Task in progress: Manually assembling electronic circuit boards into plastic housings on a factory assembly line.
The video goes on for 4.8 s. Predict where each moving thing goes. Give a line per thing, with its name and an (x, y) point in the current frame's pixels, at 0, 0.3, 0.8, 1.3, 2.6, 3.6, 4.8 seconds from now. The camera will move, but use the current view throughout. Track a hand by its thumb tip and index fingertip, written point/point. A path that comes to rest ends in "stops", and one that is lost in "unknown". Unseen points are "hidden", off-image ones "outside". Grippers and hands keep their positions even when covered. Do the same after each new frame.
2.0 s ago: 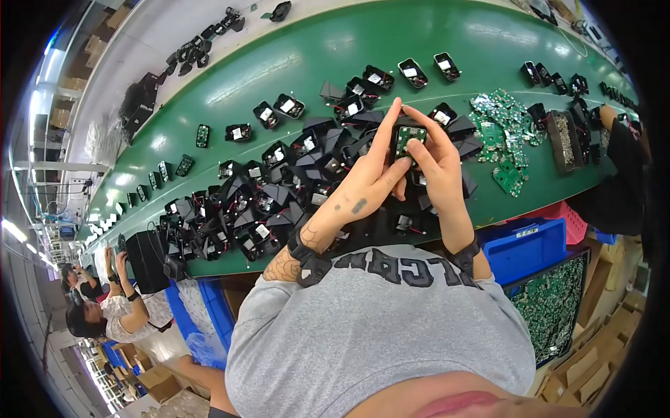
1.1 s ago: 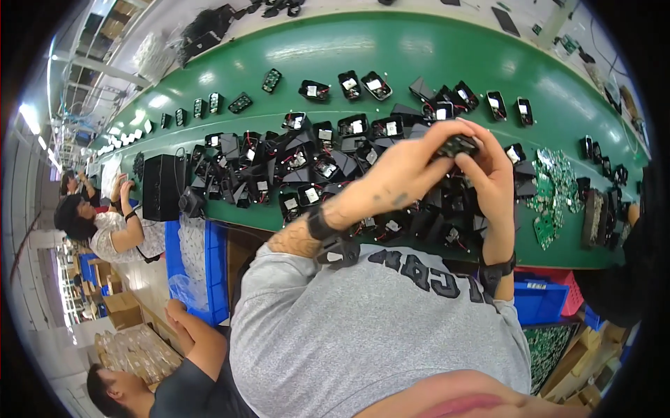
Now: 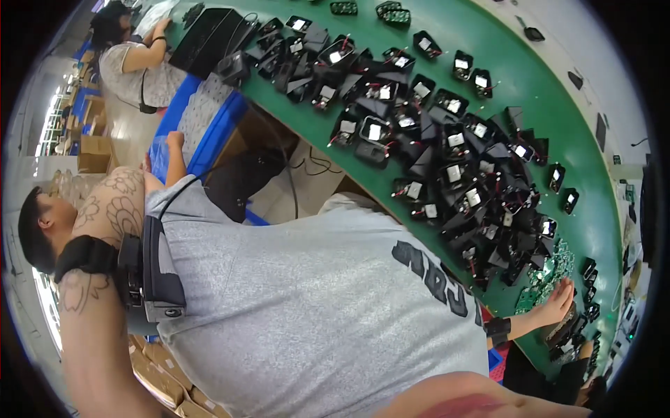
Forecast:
black plastic housing: (426, 44) (426, 44) hidden hidden (408, 39) (458, 215) (458, 220)
green circuit board: hidden hidden hidden hidden (524, 262) (456, 253) (456, 253)
left hand: outside (214, 265)/(278, 233) (427, 55)/(425, 51) (462, 62)/(460, 57) (404, 35)/(397, 23) (449, 205)/(468, 190) (455, 212)/(465, 191)
right hand: (570, 290)/(572, 282) (558, 286)/(561, 278) (531, 287)/(540, 297) (538, 293)/(539, 295) (530, 275)/(534, 259) (468, 247)/(481, 233) (468, 240)/(475, 234)

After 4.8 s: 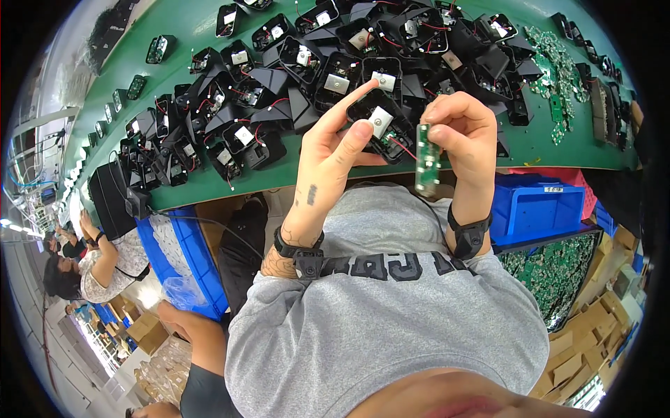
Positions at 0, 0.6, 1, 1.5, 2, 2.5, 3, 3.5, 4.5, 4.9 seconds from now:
black plastic housing: (382, 126) (376, 119) (365, 99) (383, 114) (380, 117) (368, 110) (359, 100) (377, 122) (369, 126) (372, 111)
green circuit board: (427, 159) (392, 122) (380, 108) (404, 124) hidden hidden hidden (408, 103) (406, 121) (401, 118)
left hand: (373, 120)/(369, 85) (396, 141)/(372, 78) (382, 123)/(348, 64) (387, 132)/(365, 80) (373, 137)/(366, 92) (387, 126)/(388, 98) (380, 124)/(374, 94) (395, 147)/(393, 86) (393, 171)/(384, 91) (375, 132)/(370, 81)
right hand: (427, 131)/(428, 116) (399, 148)/(407, 125) (407, 124)/(408, 119) (406, 133)/(404, 143) (398, 134)/(387, 131) (422, 105)/(401, 97) (410, 90)/(399, 68) (424, 100)/(430, 75) (428, 106)/(428, 92) (422, 117)/(420, 103)

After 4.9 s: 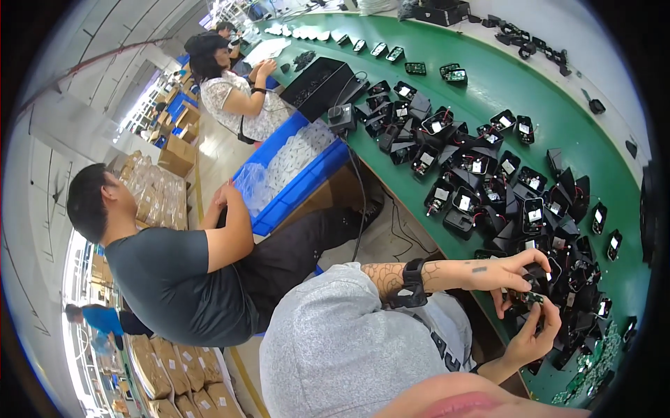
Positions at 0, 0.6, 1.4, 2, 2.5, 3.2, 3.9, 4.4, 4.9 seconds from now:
black plastic housing: (532, 280) (528, 285) (524, 283) (531, 264) (534, 272) (530, 287) (526, 293) (523, 295) (515, 297)
green circuit board: (532, 298) (532, 292) (512, 301) (541, 281) (533, 293) (526, 300) (532, 304) (521, 314) (522, 312)
left hand: (524, 290)/(545, 267) (522, 286)/(542, 265) (514, 290)/(535, 272) (524, 282)/(544, 248) (520, 289)/(552, 252) (524, 292)/(541, 265) (524, 293)/(540, 271) (513, 298)/(541, 273) (509, 303)/(533, 287)
right hand: (538, 308)/(546, 302) (513, 303)/(550, 282) (516, 307)/(524, 306) (520, 299)/(546, 287) (526, 298)/(545, 299) (537, 294)/(545, 297) (545, 308)/(545, 306) (541, 309)/(537, 307) (537, 307)/(542, 300)

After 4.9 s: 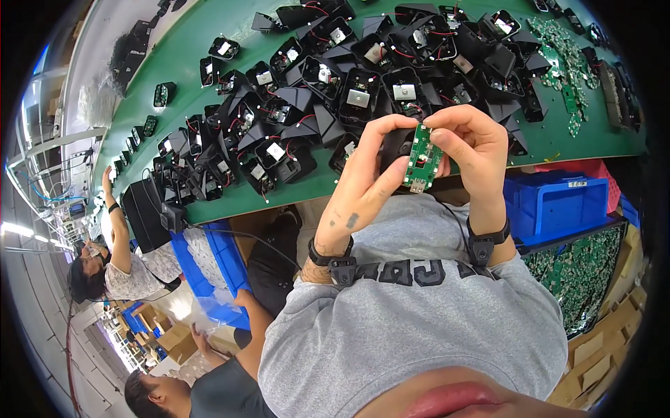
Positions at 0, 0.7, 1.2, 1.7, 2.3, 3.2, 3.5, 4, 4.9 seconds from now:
black plastic housing: (402, 153) (411, 148) (415, 145) (417, 145) (422, 139) (170, 72) (185, 88) (182, 92) (165, 114)
green circuit board: (423, 158) (418, 153) (423, 147) (420, 145) (422, 139) (170, 70) (186, 87) (183, 90) (163, 113)
black plastic housing: (209, 71) (209, 71) (209, 71) (209, 71) (209, 71) (209, 71) (209, 71) (183, 69) (391, 116)
green circuit board: hidden hidden hidden hidden hidden hidden hidden (589, 110) (411, 142)
left hand: (404, 164)/(404, 121) (408, 152)/(406, 105) (427, 166)/(402, 99) (430, 166)/(401, 99) (419, 159)/(416, 118) (170, 79)/(155, 74) (181, 83)/(171, 79) (195, 64)/(185, 58) (389, 118)/(384, 78)
right hand: (432, 132)/(427, 120) (433, 133)/(432, 117) (430, 126)/(434, 112) (426, 130)/(433, 114) (422, 146)/(416, 101) (551, 82)/(561, 86) (571, 88)/(575, 91) (598, 126)/(605, 125) (426, 132)/(416, 109)

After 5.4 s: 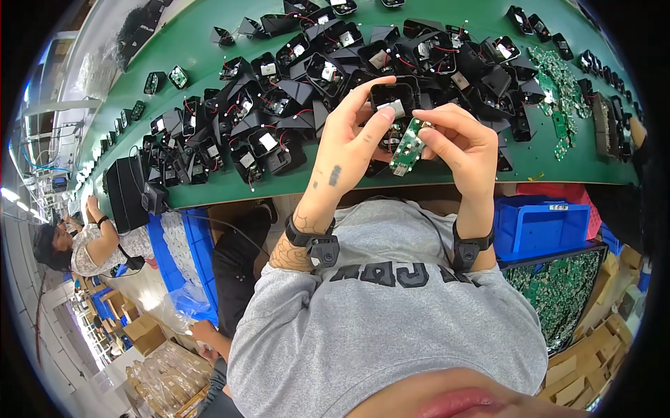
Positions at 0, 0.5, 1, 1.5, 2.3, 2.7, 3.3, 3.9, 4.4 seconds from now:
black plastic housing: (394, 112) (398, 110) (414, 126) (413, 124) (403, 119) (400, 112) (399, 111) (410, 117) (413, 127)
green circuit board: (409, 146) (411, 149) (424, 127) (424, 123) (414, 116) (412, 111) (413, 109) (422, 116) (471, 155)
left hand: (389, 111)/(390, 82) (396, 108)/(396, 81) (417, 144)/(404, 89) (421, 151)/(403, 88) (406, 141)/(395, 78) (404, 135)/(386, 74) (403, 130)/(382, 72) (418, 141)/(402, 78) (428, 166)/(405, 86)
right hand: (423, 136)/(417, 113) (425, 139)/(420, 116) (438, 120)/(439, 98) (428, 135)/(434, 122) (418, 131)/(424, 121) (418, 126)/(422, 119) (418, 130)/(426, 121) (423, 121)/(428, 99) (465, 126)/(450, 115)

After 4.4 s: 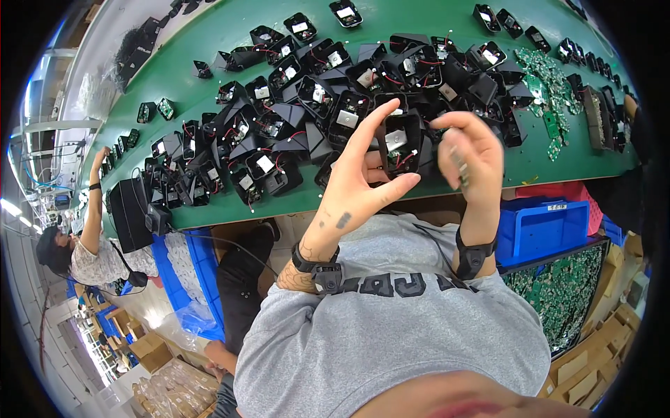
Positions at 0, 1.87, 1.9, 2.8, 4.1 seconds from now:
black plastic housing: (403, 143) (420, 149) (422, 149) (387, 137) (374, 140)
green circuit board: (460, 167) (453, 147) (452, 148) (418, 134) (406, 127)
left hand: (418, 181)/(392, 104) (417, 163)/(422, 113) (419, 163)/(425, 113) (414, 158)/(377, 100) (401, 143)/(375, 121)
right hand: (452, 139)/(437, 129) (448, 123)/(437, 112) (446, 123)/(434, 112) (442, 140)/(449, 123) (416, 142)/(409, 128)

